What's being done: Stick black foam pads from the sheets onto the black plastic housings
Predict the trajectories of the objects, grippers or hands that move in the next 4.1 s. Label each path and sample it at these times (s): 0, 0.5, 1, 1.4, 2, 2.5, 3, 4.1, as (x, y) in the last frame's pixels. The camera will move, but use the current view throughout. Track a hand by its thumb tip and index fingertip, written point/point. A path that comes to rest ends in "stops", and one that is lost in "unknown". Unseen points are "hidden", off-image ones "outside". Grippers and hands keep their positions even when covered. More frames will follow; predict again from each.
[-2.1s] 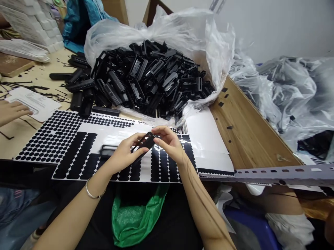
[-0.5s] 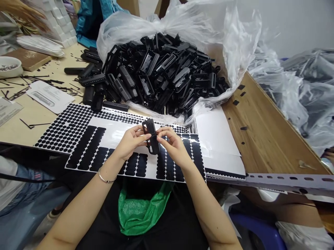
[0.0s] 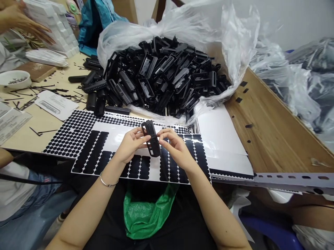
black plastic housing: (151, 138) (152, 139) (151, 139) (151, 140) (151, 141) (141, 144) (140, 173) (144, 169)
left hand: (154, 135)/(148, 132) (155, 137)/(149, 133) (154, 137)/(150, 134) (155, 138)/(149, 134) (154, 139)/(149, 134) (147, 143)/(146, 137) (147, 176)/(158, 154) (151, 171)/(152, 142)
right hand: (158, 139)/(159, 143) (157, 141)/(157, 145) (157, 140)/(157, 143) (157, 139)/(157, 142) (151, 142)/(161, 139) (153, 139)/(146, 137) (152, 140)/(150, 141) (153, 138)/(153, 139)

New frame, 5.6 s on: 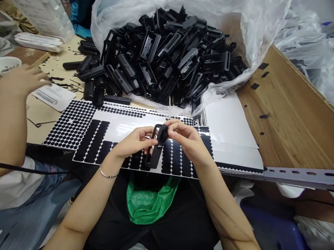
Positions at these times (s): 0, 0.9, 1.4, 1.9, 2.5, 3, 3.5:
black plastic housing: (156, 146) (155, 147) (154, 147) (154, 147) (151, 147) (148, 144) (153, 146)
oblong black foam pad: (164, 135) (164, 133) (164, 132) (163, 132) (160, 132) (159, 130) hidden
right hand: (167, 130)/(169, 135) (165, 130)/(167, 135) (164, 131)/(166, 136) (164, 131)/(166, 135) (161, 131)/(163, 134) (159, 132)/(166, 138) (159, 137)/(158, 127)

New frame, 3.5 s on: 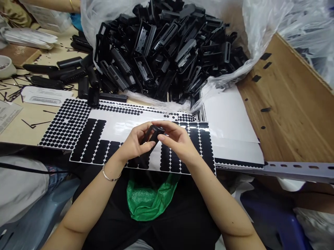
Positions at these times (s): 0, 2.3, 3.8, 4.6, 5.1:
black plastic housing: (150, 144) (147, 171) (139, 132) (147, 150) (147, 156)
sheet of oblong black foam pads: (142, 142) (142, 142) (142, 142) (142, 142) (128, 150)
left hand: (157, 142)/(153, 136) (156, 129)/(153, 137) (143, 126)/(148, 127) (148, 152)/(157, 147) (147, 160)/(152, 160)

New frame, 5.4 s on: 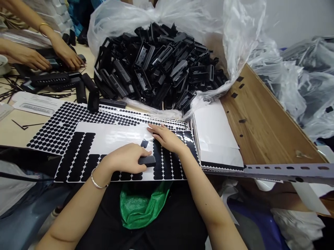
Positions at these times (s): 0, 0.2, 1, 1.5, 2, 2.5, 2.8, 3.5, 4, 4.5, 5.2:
black plastic housing: (145, 161) (144, 158) (143, 149) (143, 148) (145, 132) (148, 130) (148, 132) (148, 132) (147, 132) (140, 170) (146, 158)
sheet of oblong black foam pads: (127, 152) (129, 149) (124, 160) (126, 162) (129, 158) stops
sheet of round black foam pads: (73, 126) (74, 121) (68, 129) (68, 138) (68, 135) stops
oblong black foam pad: (144, 144) (144, 144) (144, 144) (144, 144) (144, 144) (144, 144) (144, 144) (144, 144) (144, 144) (143, 150) (165, 133)
right hand: (155, 132)/(147, 124) (154, 129)/(147, 120) (160, 129)/(162, 112) (163, 117)/(163, 106) (161, 119)/(160, 120) (155, 130)/(156, 134) (153, 130)/(155, 133) (152, 131)/(153, 133) (147, 134)/(149, 127) (145, 154)/(141, 149) (168, 132)/(168, 133)

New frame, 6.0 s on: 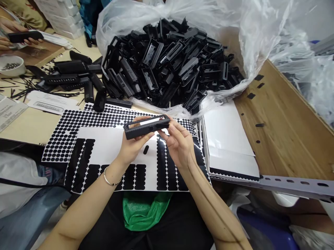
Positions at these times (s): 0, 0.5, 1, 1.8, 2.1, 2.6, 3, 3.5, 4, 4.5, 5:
left hand: (154, 133)/(150, 119) (151, 133)/(147, 119) (152, 134)/(148, 120) (154, 134)/(149, 124) (153, 135)/(149, 122) (155, 135)/(149, 119) (153, 135)/(149, 124) (152, 135)/(148, 121) (153, 136)/(148, 119) (151, 135)/(147, 119) (146, 131)/(143, 118)

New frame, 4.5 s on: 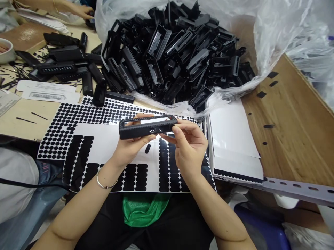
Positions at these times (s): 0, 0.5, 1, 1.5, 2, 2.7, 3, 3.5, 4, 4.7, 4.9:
black plastic housing: (149, 126) (148, 124) (151, 128) (152, 131) (157, 131) (161, 136) (157, 132) stops
oblong black foam pad: (166, 128) (166, 127) (169, 135) (168, 141) (169, 138) (167, 142) (168, 141) stops
left hand: (156, 135)/(153, 117) (152, 131)/(148, 116) (153, 138)/(153, 122) (156, 141)/(151, 130) (158, 134)/(159, 123) (157, 131)/(164, 132) (159, 134)/(160, 125) (162, 141)/(159, 128) (162, 145)/(159, 134) (164, 142)/(160, 129) (161, 137)/(160, 125)
right hand: (174, 126)/(176, 129) (172, 129)/(172, 125) (179, 133)/(174, 112) (175, 142)/(175, 131) (181, 139)/(178, 124) (179, 145)/(176, 133) (178, 144)/(171, 128) (174, 149)/(171, 127) (177, 145)/(174, 131) (178, 146)/(174, 128) (186, 143)/(176, 127)

